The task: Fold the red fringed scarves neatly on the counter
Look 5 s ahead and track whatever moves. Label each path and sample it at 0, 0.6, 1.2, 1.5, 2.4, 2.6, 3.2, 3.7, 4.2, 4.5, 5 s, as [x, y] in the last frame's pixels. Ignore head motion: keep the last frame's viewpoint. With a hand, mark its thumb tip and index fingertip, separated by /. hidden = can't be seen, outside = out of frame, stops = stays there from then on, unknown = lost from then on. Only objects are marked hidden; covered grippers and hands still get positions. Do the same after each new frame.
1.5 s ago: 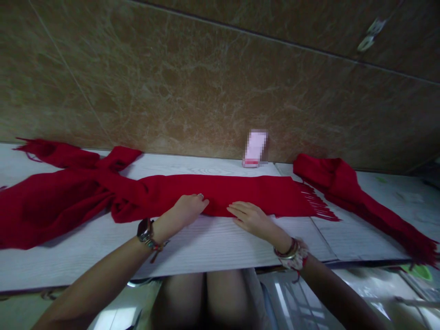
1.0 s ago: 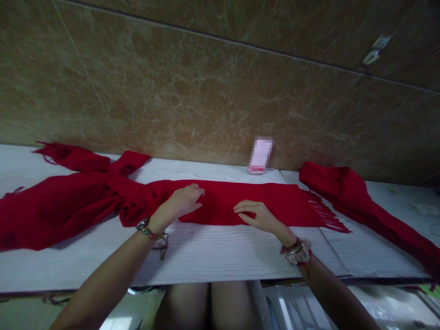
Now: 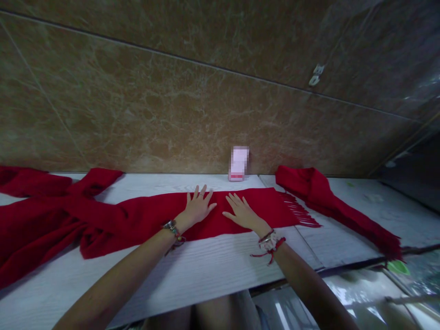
red fringed scarf: [158, 213] [158, 213] [158, 213] [158, 213] [179, 221] [178, 223] [172, 222] [167, 224] [167, 224] [190, 211] [206, 211]
right hand: [223, 213]/[225, 197] [251, 199]/[249, 190] [260, 197]/[259, 188] [222, 237]/[214, 228] [220, 230]/[222, 236] [218, 231]/[218, 234] [206, 233]/[209, 238] [199, 241]/[199, 242] [204, 238]/[200, 239] [223, 224]/[220, 226] [237, 222]/[230, 220]

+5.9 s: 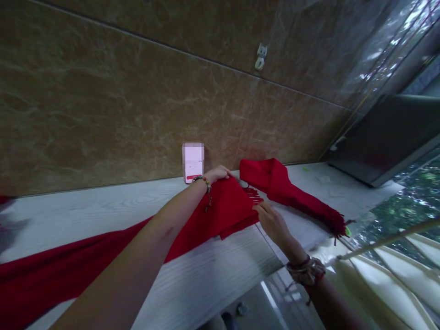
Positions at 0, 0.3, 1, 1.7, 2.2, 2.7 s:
red fringed scarf: [192, 229] [195, 229] [171, 223] [154, 234] [174, 232] [174, 234]
left hand: [227, 180]/[235, 178] [225, 185]/[233, 184] [207, 240]/[224, 224] [218, 215]/[215, 198] [199, 196]/[198, 198] [198, 202]/[195, 202]
right hand: [262, 212]/[251, 211] [259, 214]/[247, 211] [261, 216]/[248, 213] [221, 196]/[217, 188] [225, 194]/[223, 186] [221, 195]/[220, 183]

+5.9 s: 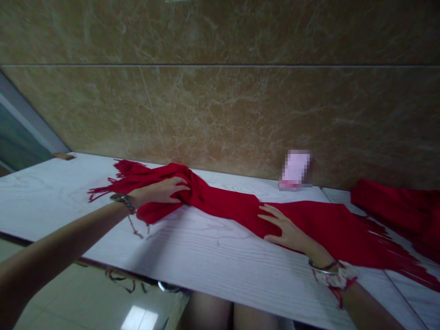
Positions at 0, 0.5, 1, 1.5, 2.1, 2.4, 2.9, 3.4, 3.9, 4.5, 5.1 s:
red fringed scarf: [230, 204] [235, 205] [239, 215] [230, 208] [234, 204] [236, 209] [234, 209] [232, 212] [233, 212] [238, 218] [234, 216]
left hand: [180, 200]/[190, 190] [181, 185]/[185, 189] [219, 230]/[225, 232] [240, 235]/[238, 240] [242, 233]/[244, 235] [253, 236]/[264, 238] [255, 238]/[260, 240] [252, 239]/[256, 242] [254, 237]/[255, 240] [261, 251]/[272, 249] [259, 255]/[268, 254]
right hand: [263, 237]/[255, 217] [267, 226]/[257, 218] [274, 244]/[259, 225] [315, 262]/[298, 241] [323, 246]/[316, 240] [328, 245]/[321, 250] [316, 250]/[312, 251] [324, 251]/[317, 255] [314, 251]/[310, 254] [310, 228]/[300, 228] [257, 205]/[254, 204]

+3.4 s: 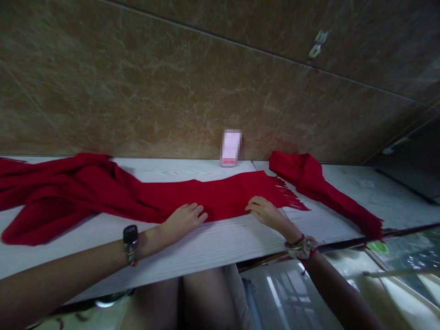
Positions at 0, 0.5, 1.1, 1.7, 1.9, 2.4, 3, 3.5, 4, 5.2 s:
red fringed scarf: [172, 196] [172, 196] [182, 201] [177, 201] [177, 201] [179, 201] [179, 201] [179, 198] [185, 207] [184, 200]
left hand: [195, 217]/[200, 218] [197, 214]/[199, 216] [205, 224]/[215, 219] [203, 228]/[212, 224] [198, 229]/[208, 222] [201, 231]/[209, 224] [199, 228]/[210, 221] [203, 222]/[210, 217] [192, 184]/[198, 184] [193, 185]/[196, 182]
right hand: [249, 207]/[245, 212] [242, 209]/[241, 213] [239, 193]/[232, 195] [200, 185]/[198, 184] [200, 183]/[198, 183] [207, 185]/[205, 184] [214, 183]/[213, 182] [222, 182]/[219, 180] [214, 183]/[212, 171] [201, 217]/[196, 217]

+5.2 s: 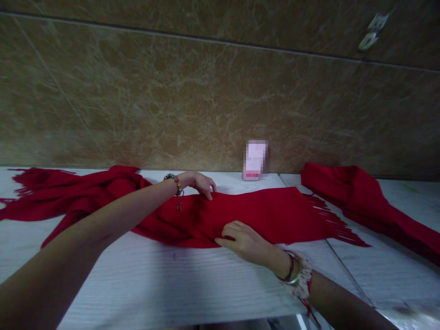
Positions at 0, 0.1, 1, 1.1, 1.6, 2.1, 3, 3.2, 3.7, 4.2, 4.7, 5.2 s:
red fringed scarf: [203, 220] [203, 220] [204, 220] [204, 220] [204, 220] [205, 223] [195, 221] [193, 219] [187, 222] [187, 223] [194, 223] [200, 229]
left hand: [213, 202]/[216, 199] [209, 203]/[216, 197] [216, 199]/[215, 199] [213, 199]/[216, 195] [223, 200]/[223, 197] [212, 199]/[217, 192] [157, 238]/[168, 234] [151, 218]/[158, 221] [142, 232]/[150, 235] [139, 242]/[150, 250] [167, 247]/[187, 249] [196, 230]/[209, 208]
right hand: [221, 244]/[216, 242] [221, 244]/[214, 243] [226, 246]/[211, 249] [226, 247]/[211, 249] [226, 247]/[212, 246] [225, 247]/[212, 239] [226, 242]/[213, 237] [229, 239]/[214, 237] [229, 242]/[215, 244] [228, 244]/[214, 244] [228, 247]/[213, 249] [228, 246]/[210, 250]

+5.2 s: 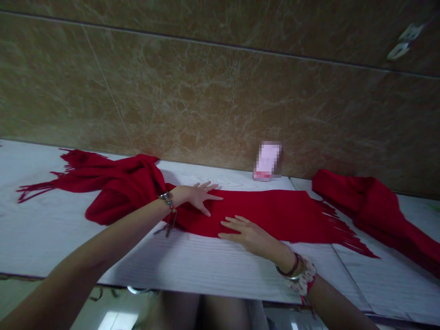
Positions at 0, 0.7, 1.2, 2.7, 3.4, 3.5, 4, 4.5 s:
red fringed scarf: [210, 218] [202, 211] [200, 209] [210, 215] stops
left hand: [207, 218]/[220, 201] [210, 199]/[213, 193] [210, 195]/[211, 193] [215, 210]/[217, 195] [213, 213]/[217, 198] [208, 207]/[211, 196] [201, 206]/[206, 207] [201, 215]/[203, 201]
right hand: [236, 236]/[218, 237] [218, 233]/[206, 224] [207, 235]/[203, 232] [219, 224]/[226, 203] [221, 217]/[227, 200] [221, 217]/[227, 200] unknown

